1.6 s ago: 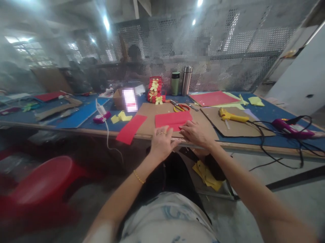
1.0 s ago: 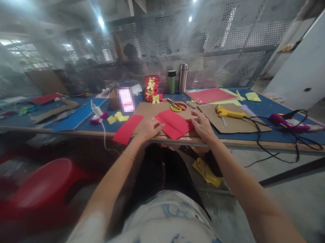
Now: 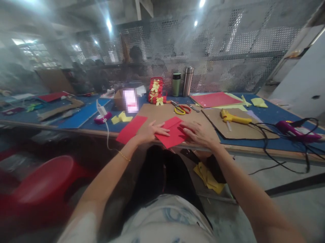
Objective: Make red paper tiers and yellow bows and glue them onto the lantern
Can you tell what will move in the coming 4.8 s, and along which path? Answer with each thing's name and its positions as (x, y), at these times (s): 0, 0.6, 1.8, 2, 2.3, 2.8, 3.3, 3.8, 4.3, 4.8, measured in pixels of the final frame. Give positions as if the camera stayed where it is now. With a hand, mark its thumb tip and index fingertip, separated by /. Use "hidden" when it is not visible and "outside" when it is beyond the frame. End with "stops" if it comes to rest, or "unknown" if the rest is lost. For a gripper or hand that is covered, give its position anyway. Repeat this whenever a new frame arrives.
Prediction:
folded red paper sheet: (172, 132) (172, 124) stops
left hand: (158, 137)/(169, 136) (159, 132)/(162, 133) (158, 122)/(157, 124) (158, 123)/(155, 126) (157, 125)/(155, 125) (158, 125)/(163, 122) (160, 123)/(163, 121) (156, 123)/(163, 121) (156, 123)/(162, 121) (156, 123)/(158, 121)
right hand: (183, 129)/(178, 127) (182, 131)/(178, 130) (186, 126)/(183, 127) (186, 124)/(188, 130) (186, 126)/(186, 127) (186, 126)/(182, 128) (187, 130)/(178, 127) (185, 130)/(180, 129) (187, 132)/(180, 132) (186, 133)/(182, 135)

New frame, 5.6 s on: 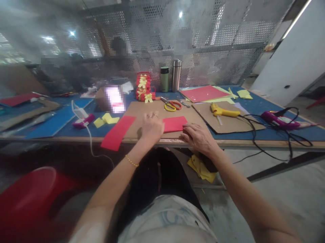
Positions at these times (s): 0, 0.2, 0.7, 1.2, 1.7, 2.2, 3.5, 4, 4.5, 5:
left hand: (162, 124)/(162, 124) (172, 127)/(171, 126) (177, 126)/(172, 125) (175, 129)/(172, 124) (175, 129)/(172, 123) (176, 128)/(172, 124) (176, 129)/(176, 124) (178, 133)/(175, 124) (178, 133)/(175, 125) (175, 134)/(170, 125)
right hand: (182, 134)/(181, 134) (181, 134)/(178, 131) (180, 137)/(177, 130) (180, 137)/(179, 131) (180, 137)/(178, 131) (180, 137)/(179, 131) (180, 137)/(178, 129) (181, 136)/(178, 130) (177, 135)/(176, 128) (171, 142)/(173, 127)

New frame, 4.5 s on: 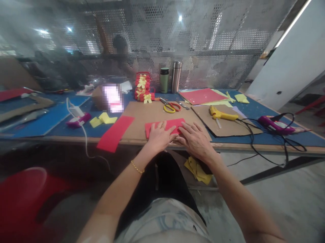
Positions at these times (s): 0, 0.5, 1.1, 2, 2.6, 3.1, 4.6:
left hand: (178, 135)/(175, 126) (174, 136)/(169, 126) (158, 142)/(152, 131) (158, 144)/(157, 136) (158, 143)/(156, 136) (157, 143)/(156, 137) (149, 136)/(150, 141)
right hand: (176, 137)/(176, 130) (170, 144)/(172, 128) stops

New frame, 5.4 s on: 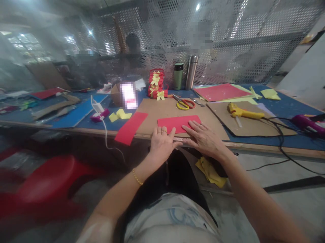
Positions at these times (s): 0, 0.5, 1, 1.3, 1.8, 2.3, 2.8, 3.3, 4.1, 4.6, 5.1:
left hand: (180, 142)/(173, 128) (184, 147)/(176, 129) (184, 148)/(177, 126) (184, 146)/(180, 124) (185, 147)/(180, 124) (185, 147)/(181, 125) (185, 145)/(178, 124) (184, 146)/(187, 124) (184, 146)/(185, 126) (171, 145)/(170, 129) (165, 137)/(166, 134)
right hand: (183, 140)/(182, 127) (182, 140)/(182, 127) (183, 140)/(182, 127) (182, 140)/(182, 126) (198, 135)/(196, 126) (198, 137)/(194, 127) (197, 137)/(193, 128) (194, 137)/(193, 128) (187, 140)/(190, 136) stops

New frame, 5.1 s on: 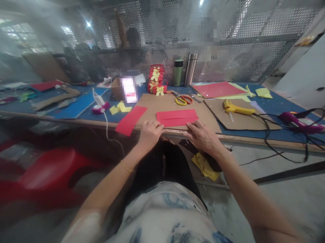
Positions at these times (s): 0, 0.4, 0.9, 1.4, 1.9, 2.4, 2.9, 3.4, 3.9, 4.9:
left hand: (162, 130)/(164, 127) (156, 121)/(159, 125) (176, 121)/(172, 125) (169, 124)/(163, 123) (156, 124)/(153, 122) (154, 114)/(155, 117) (177, 128)/(172, 126) (177, 120)/(175, 121) (180, 122)/(175, 122) (179, 122)/(175, 123)
right hand: (184, 133)/(185, 129) (179, 132)/(185, 130) (179, 133)/(183, 127) (180, 133)/(183, 127) (180, 134)/(183, 126) (180, 135)/(184, 126) (190, 126)/(188, 129) (181, 122)/(186, 124) (187, 122)/(191, 124) (206, 117)/(208, 120)

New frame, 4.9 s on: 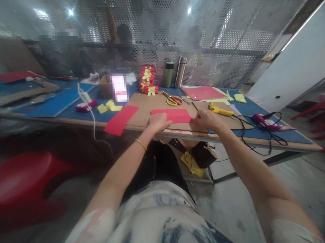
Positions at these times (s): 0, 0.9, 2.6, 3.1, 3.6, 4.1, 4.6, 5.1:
folded red paper sheet: (171, 116) (171, 115) (175, 116) (175, 116) (172, 114) (168, 116) (164, 114) (166, 116)
left hand: (171, 122)/(167, 123) (171, 122)/(164, 121) (151, 118)/(150, 120) (178, 133)/(174, 121) (178, 135)/(172, 120) (179, 137)/(170, 121) stops
right hand: (195, 118)/(196, 121) (174, 131)/(175, 127) (178, 132)/(178, 126) (183, 132)/(182, 130) (174, 130)/(173, 123) unknown

